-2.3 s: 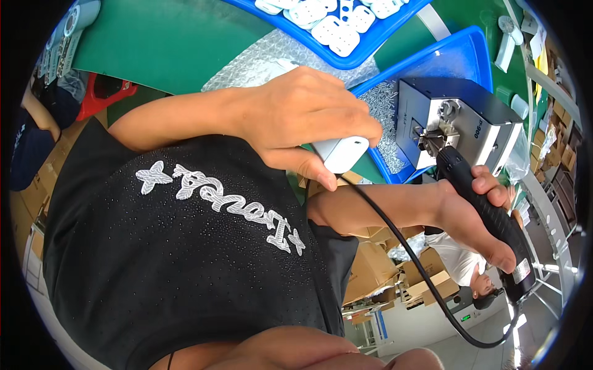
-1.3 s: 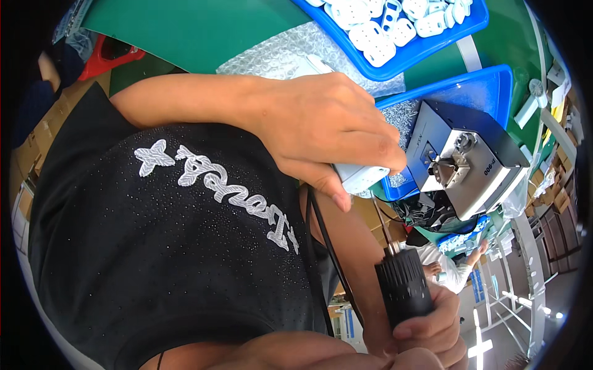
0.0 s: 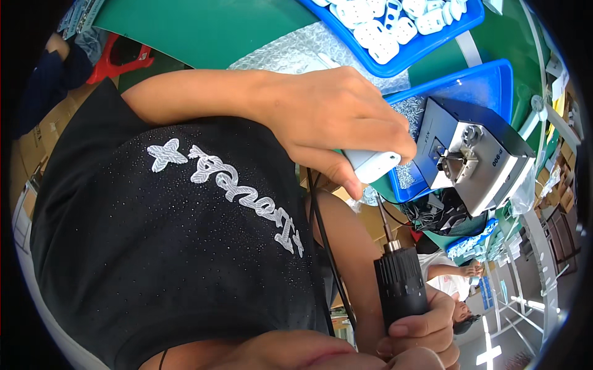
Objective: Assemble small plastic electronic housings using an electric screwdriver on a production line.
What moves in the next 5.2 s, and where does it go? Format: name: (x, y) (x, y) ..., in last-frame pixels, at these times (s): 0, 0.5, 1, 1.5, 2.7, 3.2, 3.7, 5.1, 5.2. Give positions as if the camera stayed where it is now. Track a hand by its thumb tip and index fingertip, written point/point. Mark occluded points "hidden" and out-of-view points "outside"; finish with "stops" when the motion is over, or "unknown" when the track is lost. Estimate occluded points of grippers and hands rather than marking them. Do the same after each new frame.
black electric screwdriver: (404, 296) (397, 274) (496, 236) outside (432, 201) (448, 285) (425, 275) (402, 275) (402, 275)
pale blue handheld fan: (361, 155) (346, 137) (510, 22) hidden hidden hidden hidden hidden hidden
pale blue handheld fan: hidden hidden hidden hidden (346, 126) (346, 134) (358, 143) (357, 151) (358, 151)
small white plastic end cap: hidden hidden hidden hidden (369, 144) (371, 154) (382, 161) (377, 162) (377, 162)
left hand: (348, 205)/(398, 154) (349, 204)/(401, 158) (450, 17)/(499, 29) unknown
right hand: outside outside (524, 261)/(529, 176) outside (427, 235)/(457, 175) (443, 363)/(500, 302) outside outside outside

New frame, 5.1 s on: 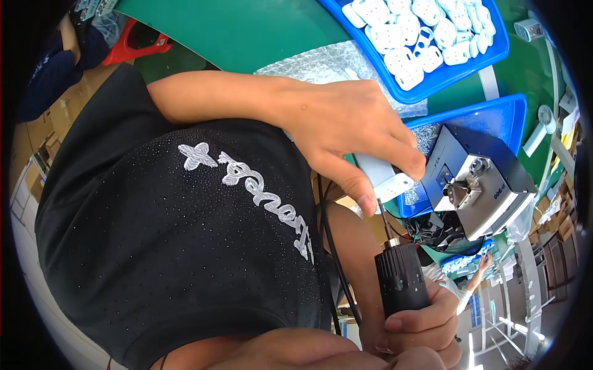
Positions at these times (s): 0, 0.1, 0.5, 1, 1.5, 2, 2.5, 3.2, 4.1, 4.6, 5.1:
black electric screwdriver: (405, 291) (404, 291) (420, 303) (497, 218) outside (512, 96) (457, 219) (488, 262) (423, 287) (482, 269) (428, 294)
pale blue handheld fan: (373, 168) (374, 168) (387, 161) hidden (546, 87) stops
pale blue handheld fan: hidden hidden hidden hidden (91, 9) outside (366, 121) (370, 154) (379, 166) (377, 168) (385, 175)
small white plastic end cap: hidden hidden hidden hidden hidden (464, 54) (395, 192) (389, 171) (397, 179) (399, 181) (403, 182)
left hand: (356, 218)/(405, 173) (362, 214)/(406, 175) (357, 203)/(408, 169) unknown
right hand: outside outside outside (536, 263)/(547, 186) (426, 4)/(461, 23) (478, 43)/(505, 47) (407, 191)/(454, 151) (492, 321)/(519, 257) outside (487, 331)/(511, 265) outside

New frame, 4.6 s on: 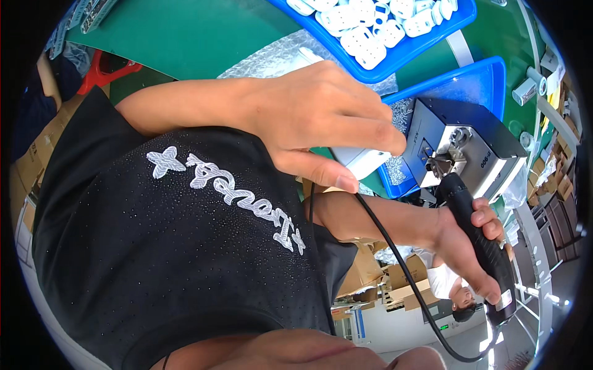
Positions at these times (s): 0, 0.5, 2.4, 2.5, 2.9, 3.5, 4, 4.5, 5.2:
black electric screwdriver: (479, 242) (419, 277) (408, 274) (407, 273) (449, 272) outside (472, 48) (422, 129) (452, 272)
pale blue handheld fan: (348, 153) (360, 161) (367, 173) (368, 171) (433, 99) hidden (508, 27) stops
pale blue handheld fan: hidden hidden hidden hidden hidden outside outside (178, 76) (339, 134)
small white plastic end cap: hidden hidden hidden hidden hidden hidden (411, 15) (356, 119) (361, 153)
left hand: (350, 188)/(385, 146) (352, 196)/(390, 145) (353, 203)/(389, 147) (351, 202)/(389, 146) (383, 110)/(430, 65) unknown
right hand: (492, 307)/(510, 235) outside (413, 360)/(426, 343) (414, 362)/(429, 344) (459, 353)/(523, 274) (339, 12)/outside outside (361, 136)/(417, 56) (442, 327)/(487, 246)

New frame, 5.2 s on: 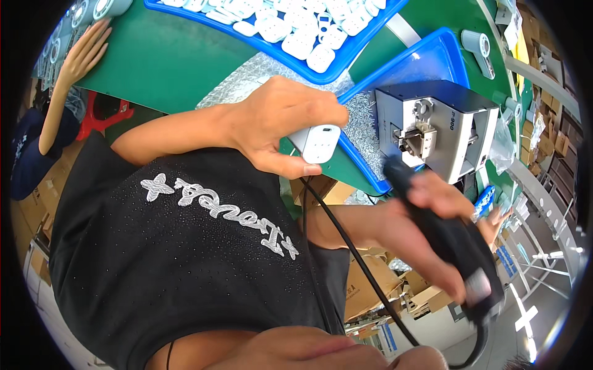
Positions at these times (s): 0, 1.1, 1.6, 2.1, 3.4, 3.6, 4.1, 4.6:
black electric screwdriver: (445, 236) (398, 236) (467, 236) (402, 274) outside outside outside (423, 170)
pale blue handheld fan: (304, 137) (328, 159) (324, 153) (325, 148) outside outside outside outside
small white plastic end cap: (321, 144) (333, 157) (334, 156) (333, 149) hidden hidden hidden hidden
left hand: (314, 168)/(340, 125) (317, 174)/(344, 133) (316, 181)/(350, 133) (310, 184)/(344, 131) outside unknown
right hand: (450, 298)/(478, 200) outside/(480, 332) (490, 311)/(505, 221) (447, 364)/(463, 357) (289, 11)/(343, 2) (302, 18)/(341, 9) (318, 25)/outside (379, 103)/(448, 113)

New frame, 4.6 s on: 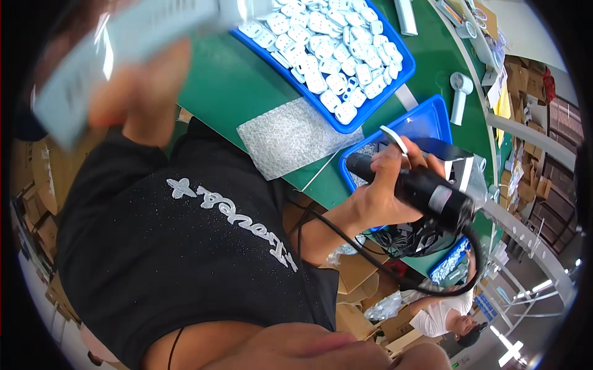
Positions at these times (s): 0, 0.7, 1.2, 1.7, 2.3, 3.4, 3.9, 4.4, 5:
black electric screwdriver: (417, 190) (343, 246) (412, 219) (433, 255) (400, 230) (403, 267) (391, 239) (404, 128) (321, 71)
pale blue handheld fan: (130, 46) (347, 171) (324, 163) (332, 180) (342, 194) (341, 194) (329, 164) (391, 21) (419, 43)
small white plastic end cap: (394, 140) (358, 176) (338, 170) (340, 178) (349, 188) (345, 189) hidden hidden hidden
left hand: (145, 185)/(76, 54) (355, 202)/(366, 157) (345, 179)/(351, 161) (351, 168)/(348, 169) (354, 187)/(351, 173) (354, 179)/(347, 171) (354, 194)/(350, 168) (371, 36)/(389, 20) outside
right hand: (391, 144)/(433, 152) (340, 197)/(382, 195) (423, 268)/(435, 205) (457, 322)/(474, 252) (475, 277)/(477, 256) (433, 325)/(449, 297) (452, 299)/(465, 277) (369, 112)/(411, 104) (306, 88)/(334, 69)

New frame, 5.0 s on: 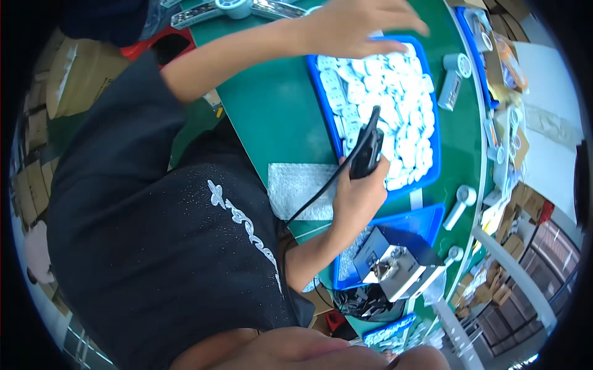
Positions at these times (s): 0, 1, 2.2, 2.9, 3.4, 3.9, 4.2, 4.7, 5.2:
black electric screwdriver: (366, 153) (372, 268) (371, 315) (388, 326) (353, 332) (356, 319) (360, 322) (357, 309) (364, 311)
pale blue handheld fan: (283, 10) (348, 236) (341, 244) (344, 248) (343, 246) (341, 249) (346, 248) (343, 249) (347, 247)
small white plastic end cap: hidden (338, 253) (349, 251) (348, 254) (348, 252) (347, 256) (351, 254) (348, 256) (353, 253)
left hand: (398, 52)/(416, 30) (317, 269)/(367, 233) (329, 272)/(358, 246) (329, 274)/(360, 248) (328, 274)/(360, 247) (330, 276)/(359, 250) (333, 273)/(362, 246) (327, 273)/(360, 249) (333, 270)/(362, 244)
right hand: (347, 160)/(377, 156) (350, 250)/(372, 241) outside/(396, 366) (401, 369)/(414, 341) outside/(398, 363) outside/(385, 363) outside/(392, 359) (374, 362)/(380, 350) (367, 365)/(379, 354)

